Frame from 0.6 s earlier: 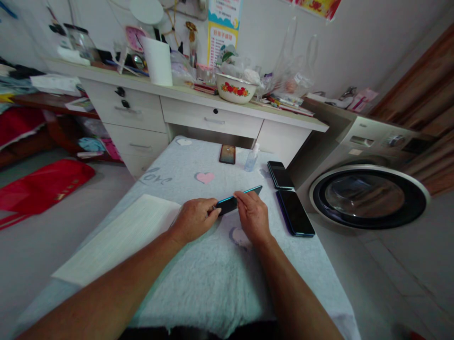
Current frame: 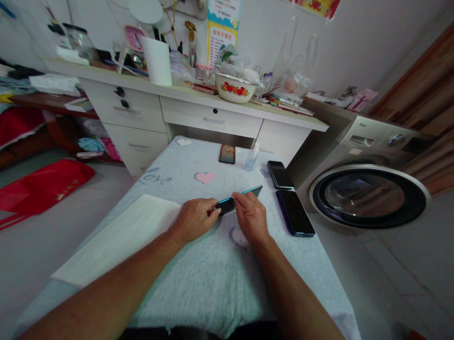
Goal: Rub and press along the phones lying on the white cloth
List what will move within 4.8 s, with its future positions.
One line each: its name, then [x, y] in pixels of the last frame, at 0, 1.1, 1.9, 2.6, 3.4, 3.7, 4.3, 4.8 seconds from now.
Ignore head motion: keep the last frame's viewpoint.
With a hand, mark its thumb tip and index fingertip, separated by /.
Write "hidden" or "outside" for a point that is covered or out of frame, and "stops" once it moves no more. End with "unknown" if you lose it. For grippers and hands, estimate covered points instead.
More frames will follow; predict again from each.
left hand: [218, 211]/[213, 217] [220, 207]/[221, 205] [217, 205]/[217, 205] stops
right hand: [239, 201]/[231, 195] [240, 200]/[233, 194] [248, 195]/[242, 191] [242, 198]/[235, 193] [243, 198]/[236, 192] [253, 193]/[247, 189] [261, 189]/[257, 186] [258, 193]/[254, 192]

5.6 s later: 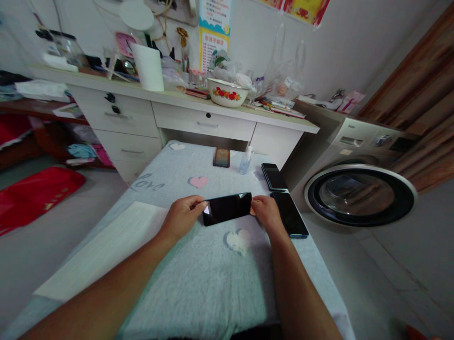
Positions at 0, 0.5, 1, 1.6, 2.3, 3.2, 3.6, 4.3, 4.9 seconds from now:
small orange wiping cloth: [253, 212] hidden hidden [245, 200] hidden [239, 204] [251, 207] [249, 198] hidden
left hand: [206, 203]/[208, 207] [205, 205]/[205, 205] [204, 208]/[204, 211] [216, 234]/[210, 208] [212, 233]/[213, 211] stops
right hand: [253, 203]/[248, 204] [253, 204]/[249, 205] [246, 200]/[243, 199] [247, 199]/[245, 198] [249, 202]/[247, 204] [241, 201]/[238, 203] [249, 194]/[250, 195] [249, 200]/[248, 197] [247, 204]/[243, 205]

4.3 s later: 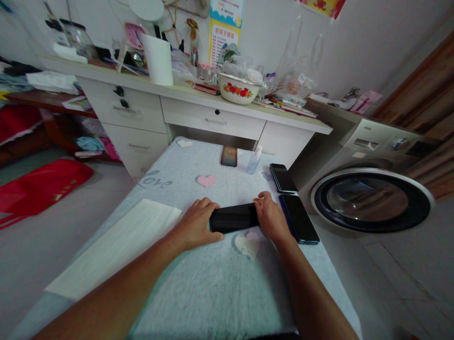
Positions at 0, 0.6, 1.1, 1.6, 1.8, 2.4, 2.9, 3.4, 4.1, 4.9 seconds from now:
right hand: [258, 202]/[257, 198] [256, 206]/[251, 206] [249, 210]/[244, 209] [259, 206]/[253, 206] [259, 205]/[253, 206] [248, 210]/[241, 210] [258, 207]/[253, 209] [246, 209]/[242, 212] [261, 207]/[255, 209] [248, 213]/[242, 215]

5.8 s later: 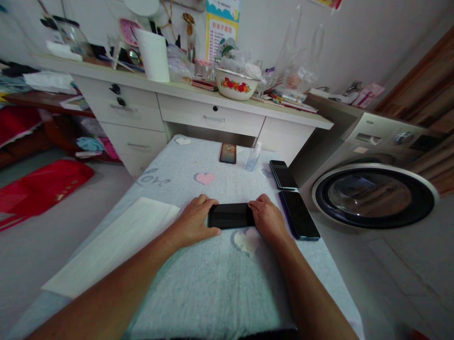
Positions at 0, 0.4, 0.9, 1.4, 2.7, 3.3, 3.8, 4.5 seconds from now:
right hand: [253, 206]/[248, 208] [245, 212]/[238, 212] [255, 205]/[250, 208] [253, 208]/[247, 210] [249, 205]/[247, 210] [247, 204]/[244, 209] [240, 206]/[238, 209] [247, 204]/[246, 209]

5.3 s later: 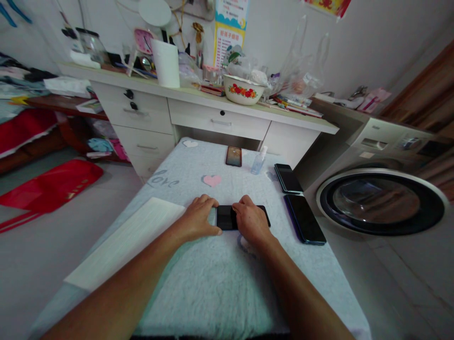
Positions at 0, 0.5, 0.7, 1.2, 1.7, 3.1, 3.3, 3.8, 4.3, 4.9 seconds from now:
right hand: [238, 210]/[233, 212] [230, 213]/[223, 215] [232, 212]/[226, 214] [231, 209]/[226, 212] [226, 210]/[219, 210] [228, 225]/[218, 229] [228, 224]/[217, 228] [224, 214]/[218, 215] [224, 212]/[218, 215] [228, 227]/[217, 233]

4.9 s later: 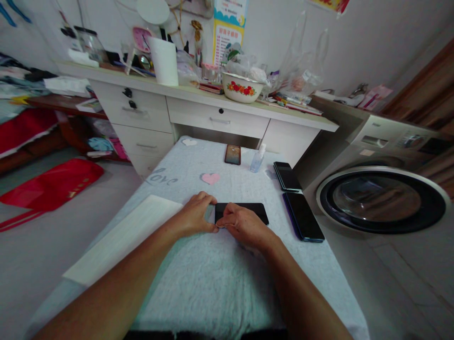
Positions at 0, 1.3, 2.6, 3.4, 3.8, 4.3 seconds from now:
right hand: [226, 225]/[215, 230] [224, 209]/[218, 209] [240, 206]/[237, 210] [254, 204]/[250, 208] [262, 203]/[257, 206] [260, 203]/[256, 208]

